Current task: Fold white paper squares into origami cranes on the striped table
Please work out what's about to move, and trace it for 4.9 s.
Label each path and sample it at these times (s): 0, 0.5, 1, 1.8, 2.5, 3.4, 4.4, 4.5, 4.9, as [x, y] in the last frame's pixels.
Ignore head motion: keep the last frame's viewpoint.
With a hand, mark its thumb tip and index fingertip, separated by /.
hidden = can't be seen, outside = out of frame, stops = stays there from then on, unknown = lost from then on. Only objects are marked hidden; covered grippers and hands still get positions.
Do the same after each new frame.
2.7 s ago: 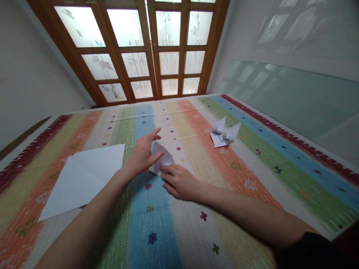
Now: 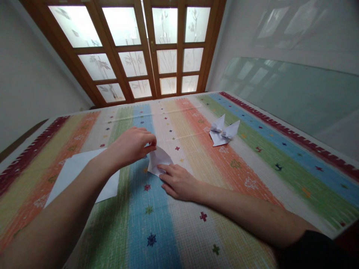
left hand: [156, 147]/[152, 149] [156, 146]/[151, 148] [156, 146]/[154, 149] [156, 147]/[151, 151] [155, 150]/[155, 154] [154, 146]/[150, 149] [155, 149]/[154, 149] [155, 150]/[153, 150] [159, 148]/[159, 148]

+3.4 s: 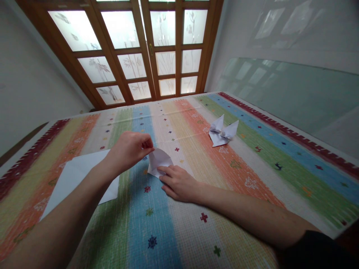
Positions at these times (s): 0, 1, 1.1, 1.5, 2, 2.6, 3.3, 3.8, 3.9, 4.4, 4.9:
partly folded white origami paper: [159, 161] [159, 161] [159, 160] [159, 160] [160, 161] [169, 162] [164, 172] [166, 173] [166, 173] stops
left hand: [153, 148]/[150, 151] [154, 151]/[153, 151] [155, 152]/[153, 152] [158, 150]/[159, 150] [162, 150]/[160, 154] [164, 150]/[163, 147] [156, 144]/[157, 143] [156, 143]/[154, 144] stops
right hand: [162, 188]/[161, 182] [162, 188]/[161, 181] [162, 189]/[161, 182] [162, 188]/[161, 181] [162, 189]/[161, 182] [174, 141]/[177, 133] [157, 142]/[158, 145] stops

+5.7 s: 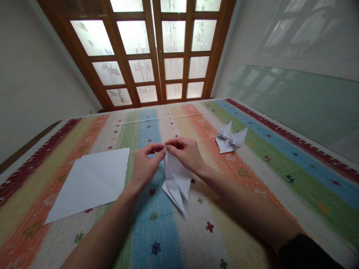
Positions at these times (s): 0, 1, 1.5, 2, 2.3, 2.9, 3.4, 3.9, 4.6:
partly folded white origami paper: [176, 179] [170, 179] [172, 179] [173, 180] [174, 179] [181, 173] [182, 167] [179, 170] [176, 171]
left hand: [167, 150]/[166, 148] [169, 149]/[167, 150] [168, 150]/[167, 151] [169, 150]/[169, 152] [170, 151]/[169, 154] [171, 156]/[171, 159] [170, 158]/[170, 161] [162, 158]/[167, 155] [173, 160]/[171, 150]
right hand: [167, 146]/[164, 147] [167, 147]/[166, 149] [162, 149]/[165, 150] [165, 148]/[166, 150] [166, 147]/[168, 149] [169, 143]/[172, 145] [172, 140]/[174, 142] stops

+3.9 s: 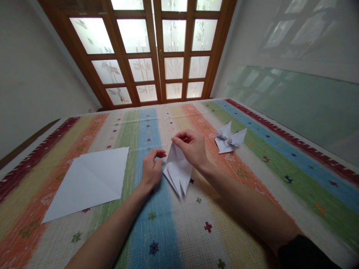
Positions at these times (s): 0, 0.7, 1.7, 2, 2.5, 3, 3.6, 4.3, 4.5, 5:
partly folded white origami paper: [178, 170] [175, 171] [173, 172] [172, 172] [169, 173] [172, 165] [168, 173] [166, 170] stops
left hand: [161, 158]/[166, 154] [172, 160]/[170, 149] [169, 162]/[168, 168] [167, 161]/[169, 169] [153, 165]/[159, 156] [164, 207]/[169, 181] [161, 214]/[167, 193] [163, 218]/[169, 192] [165, 219]/[169, 194] [165, 218]/[168, 196]
right hand: [172, 138]/[174, 140] [171, 139]/[173, 142] [167, 144]/[169, 146] [167, 145]/[169, 148] [166, 147]/[168, 153] [187, 183]/[176, 179] [175, 181]/[177, 183] [169, 179]/[172, 182] [170, 180]/[167, 181] [173, 182]/[170, 155]

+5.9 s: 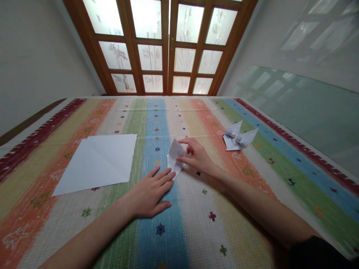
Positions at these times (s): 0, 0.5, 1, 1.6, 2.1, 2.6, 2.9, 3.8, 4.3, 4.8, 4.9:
partly folded white origami paper: [176, 158] [175, 160] [175, 157] [175, 156] [175, 156] [176, 156] [178, 163] [179, 190] [179, 190] [175, 192] [175, 192]
left hand: [171, 207]/[175, 186] [171, 207]/[175, 187] [182, 202]/[183, 173] [189, 192]/[187, 173] [189, 191]/[189, 171] [189, 190]/[188, 172] [182, 167]/[178, 162] [166, 146]/[169, 150] [170, 148]/[172, 150] [169, 148]/[170, 152] [168, 147]/[170, 152]
right hand: [177, 159]/[176, 144] [177, 158]/[171, 148] [177, 160]/[173, 147] [173, 157]/[170, 150] [174, 156]/[171, 148] [172, 147]/[170, 147] [175, 143]/[173, 147] [169, 150]/[181, 159] [171, 151]/[179, 160] [170, 153]/[181, 162] [169, 152]/[177, 163]

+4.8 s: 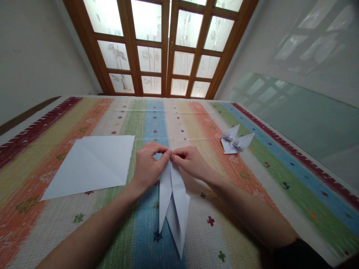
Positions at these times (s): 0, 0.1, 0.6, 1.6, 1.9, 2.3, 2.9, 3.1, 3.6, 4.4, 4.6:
partly folded white origami paper: [173, 196] [173, 196] [172, 198] [157, 189] [156, 184] [157, 177] [164, 176] [165, 181] stops
left hand: [168, 151]/[170, 155] [167, 150]/[169, 155] [168, 149]/[169, 155] [161, 145]/[162, 151] [160, 144]/[160, 150] [160, 143]/[161, 150] [158, 167]/[158, 159] [158, 169]/[160, 169] [156, 180]/[163, 179] [157, 234]/[168, 190] [153, 243]/[168, 199]
right hand: [169, 155]/[180, 165] [168, 155]/[176, 166] [167, 156]/[171, 164] [163, 165]/[167, 172] [163, 166]/[166, 171] [165, 166]/[167, 169] [172, 163]/[175, 166] [173, 170]/[172, 171] [173, 179]/[168, 177] [181, 203]/[168, 191] [181, 204]/[170, 193]

